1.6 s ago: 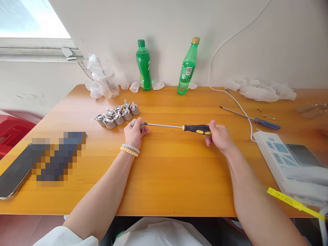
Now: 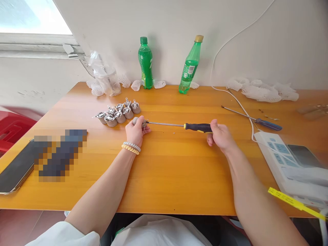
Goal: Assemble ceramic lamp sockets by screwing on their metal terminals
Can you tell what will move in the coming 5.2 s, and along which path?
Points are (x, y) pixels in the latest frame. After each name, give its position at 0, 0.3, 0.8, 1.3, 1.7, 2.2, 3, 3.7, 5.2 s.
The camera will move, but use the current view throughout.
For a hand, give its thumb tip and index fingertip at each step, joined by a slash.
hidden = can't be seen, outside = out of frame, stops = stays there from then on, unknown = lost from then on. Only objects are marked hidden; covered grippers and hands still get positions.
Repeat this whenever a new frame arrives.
right hand: (211, 120)/(206, 132) (209, 123)/(207, 123) (211, 122)/(207, 123) (208, 123)/(207, 123) (213, 121)/(205, 124) (216, 119)/(208, 124) (211, 121)/(207, 125) (213, 119)/(209, 133) (210, 120)/(207, 132)

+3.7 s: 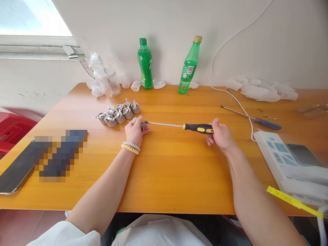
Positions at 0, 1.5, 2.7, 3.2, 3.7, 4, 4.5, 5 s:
black and yellow screwdriver: (185, 126) (185, 126) (184, 124) (191, 121) (220, 116) (233, 126) (215, 136) (212, 135)
ceramic lamp socket with metal bracket: (140, 124) (141, 124) (140, 124) (141, 123) (146, 124) (152, 125) (161, 137) (169, 136)
left hand: (143, 116)/(141, 124) (143, 116)/(141, 123) (142, 115)/(140, 121) (141, 115)/(142, 120) (143, 117)/(147, 121) (149, 119)/(154, 124) (157, 128)/(163, 133) (166, 128)/(172, 132)
right hand: (212, 119)/(208, 132) (209, 120)/(206, 131) (209, 123)/(203, 122) (217, 116)/(213, 122) (246, 118)/(248, 120) (256, 137)/(259, 135) (222, 153)/(228, 145) (208, 147)/(215, 137)

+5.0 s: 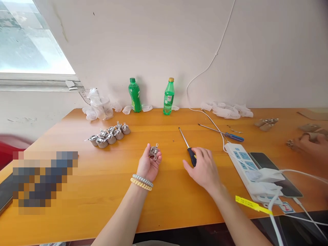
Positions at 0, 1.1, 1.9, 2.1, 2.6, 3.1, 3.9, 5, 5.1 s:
ceramic lamp socket with metal bracket: (153, 152) (156, 152) (154, 151) (151, 150) (156, 148) (162, 151) (151, 146) (143, 144) (141, 145)
left hand: (151, 145)/(155, 148) (152, 144)/(161, 148) (151, 143)/(157, 147) (150, 143)/(155, 148) (164, 152)/(154, 145) (165, 153)/(157, 148) (158, 146)/(156, 148) (140, 140)/(144, 142) (138, 141)/(141, 143)
right hand: (186, 160)/(190, 151) (157, 159)/(157, 149) (155, 158)/(156, 149) (155, 157)/(155, 149) (165, 152)/(159, 148) (169, 152)/(161, 151) (160, 149)/(156, 148) (179, 145)/(183, 138) (185, 152)/(195, 145)

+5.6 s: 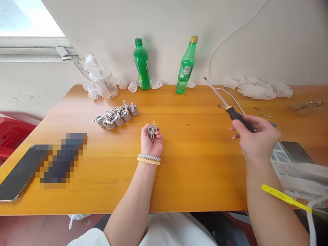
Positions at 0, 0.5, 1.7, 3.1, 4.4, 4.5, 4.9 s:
black and yellow screwdriver: (229, 108) (218, 121) (206, 124) (200, 125) stops
left hand: (149, 124)/(152, 127) (150, 123)/(154, 127) (152, 122)/(152, 129) (151, 122)/(149, 134) stops
right hand: (235, 121)/(240, 118) (245, 117)/(244, 116) (240, 123)/(239, 114) (228, 122)/(223, 119) (230, 120)/(219, 125) (227, 123)/(221, 121) (232, 121)/(223, 122)

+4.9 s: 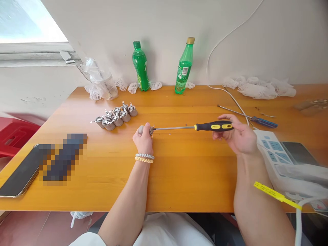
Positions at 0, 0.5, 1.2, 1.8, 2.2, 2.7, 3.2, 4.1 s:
left hand: (150, 124)/(145, 136) (150, 124)/(146, 135) (147, 124)/(146, 134) (146, 124)/(145, 133) (142, 123)/(143, 129) (152, 126)/(151, 126) (153, 140)/(151, 130) (152, 142)/(153, 134)
right hand: (229, 120)/(220, 122) (228, 121)/(219, 123) (221, 121)/(218, 122) (219, 122)/(216, 128) (220, 125)/(217, 123) (225, 123)/(224, 122) (222, 124)/(222, 124) (219, 124)/(219, 125)

